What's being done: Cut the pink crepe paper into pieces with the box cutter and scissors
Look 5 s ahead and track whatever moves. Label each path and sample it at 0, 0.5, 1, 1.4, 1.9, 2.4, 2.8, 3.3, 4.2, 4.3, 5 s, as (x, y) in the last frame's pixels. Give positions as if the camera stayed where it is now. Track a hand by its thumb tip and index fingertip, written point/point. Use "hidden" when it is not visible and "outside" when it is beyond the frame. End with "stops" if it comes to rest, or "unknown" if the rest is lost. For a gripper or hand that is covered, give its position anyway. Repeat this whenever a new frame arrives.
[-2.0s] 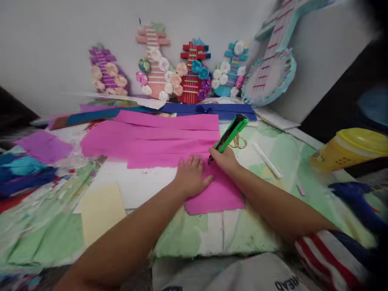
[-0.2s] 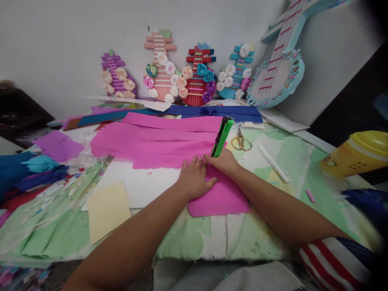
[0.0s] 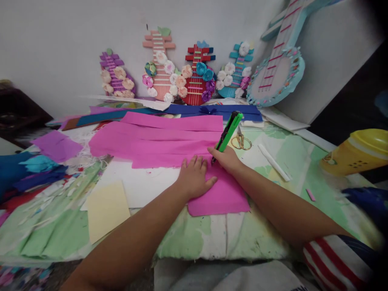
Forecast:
green and black box cutter: (227, 137) (230, 136) (225, 136) (222, 138) (219, 141) (222, 137) (218, 140) (216, 141) (220, 138) (219, 139) (216, 140)
right hand: (209, 148)/(214, 158) (212, 145)/(216, 153) (208, 149)/(214, 157) (206, 150)/(212, 160) (204, 153)/(212, 161) (206, 148)/(214, 159) (205, 149)/(213, 160) (203, 153)/(212, 163) (206, 147)/(214, 159) (205, 149)/(213, 160) (203, 155)/(211, 163)

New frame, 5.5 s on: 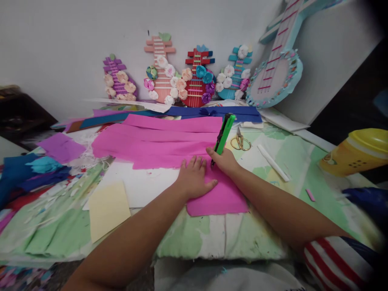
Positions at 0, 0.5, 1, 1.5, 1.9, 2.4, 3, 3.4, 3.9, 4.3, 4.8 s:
green and black box cutter: (222, 138) (234, 138) (239, 151) (240, 153) (233, 156) (237, 152) (231, 151) (234, 149) (230, 150) (229, 151) (222, 145)
right hand: (207, 148)/(214, 160) (213, 144)/(212, 151) (213, 160)/(218, 164) (215, 162)/(220, 164) (213, 164)/(219, 167) (214, 161)/(220, 165) (210, 162)/(218, 166) (212, 161)/(218, 166) (211, 164)/(218, 168) (210, 165)/(217, 170) (208, 162)/(213, 167)

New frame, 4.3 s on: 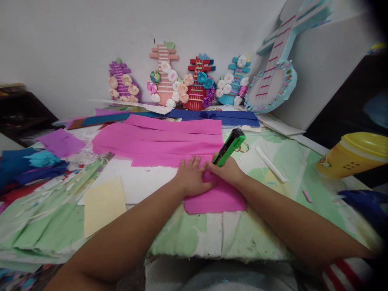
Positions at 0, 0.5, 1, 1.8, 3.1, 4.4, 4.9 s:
green and black box cutter: (227, 150) (221, 144) (237, 145) (222, 149) (229, 145) (213, 145) (216, 144)
right hand: (208, 163)/(215, 168) (207, 161)/(211, 166) (215, 155)/(219, 163) (208, 163)/(214, 169) (210, 158)/(212, 166) (203, 159)/(206, 166) (204, 159)/(208, 166)

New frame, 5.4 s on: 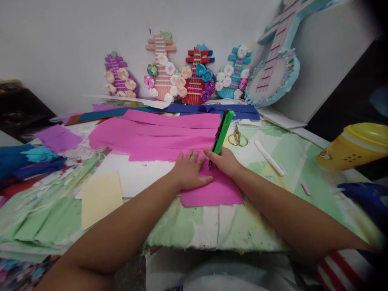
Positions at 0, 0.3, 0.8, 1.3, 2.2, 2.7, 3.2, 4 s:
right hand: (204, 151)/(210, 160) (206, 150)/(211, 159) (203, 155)/(210, 162) (205, 153)/(211, 161) (205, 154)/(212, 161) (205, 157)/(212, 164) stops

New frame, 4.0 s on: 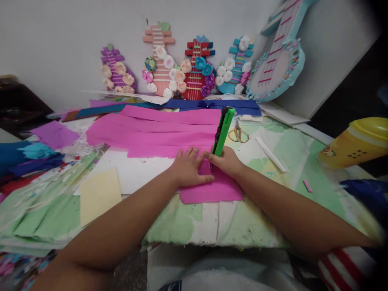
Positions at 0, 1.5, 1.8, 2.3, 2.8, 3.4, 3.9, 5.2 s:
green and black box cutter: (221, 135) (220, 136) (219, 138) (221, 138) (224, 135) (219, 139) (218, 142) (211, 145)
right hand: (203, 155)/(213, 160) (205, 153)/(213, 160) (205, 154)/(214, 162) (204, 155)/(213, 163) (206, 153)/(216, 162) (206, 157)/(213, 164) (203, 162)/(212, 166) (202, 164)/(208, 168)

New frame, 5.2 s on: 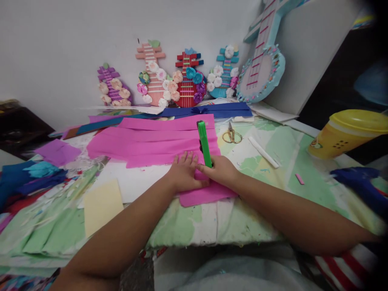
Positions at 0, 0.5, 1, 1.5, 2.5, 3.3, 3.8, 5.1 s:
green and black box cutter: (205, 148) (211, 143) (210, 143) (211, 144) (221, 140) (171, 156) (194, 140) (202, 148)
left hand: (210, 185)/(200, 155) (210, 185)/(199, 157) (209, 184)/(198, 158) (209, 185)/(199, 156) (221, 222)/(210, 193) (216, 233)/(198, 206) (214, 230)/(198, 205) (222, 218)/(209, 194)
right hand: (197, 166)/(204, 170) (199, 160)/(207, 167) (199, 161)/(208, 168) (199, 163)/(207, 169) (206, 156)/(212, 166) (168, 181)/(174, 180) (186, 147)/(190, 153) (196, 172)/(200, 172)

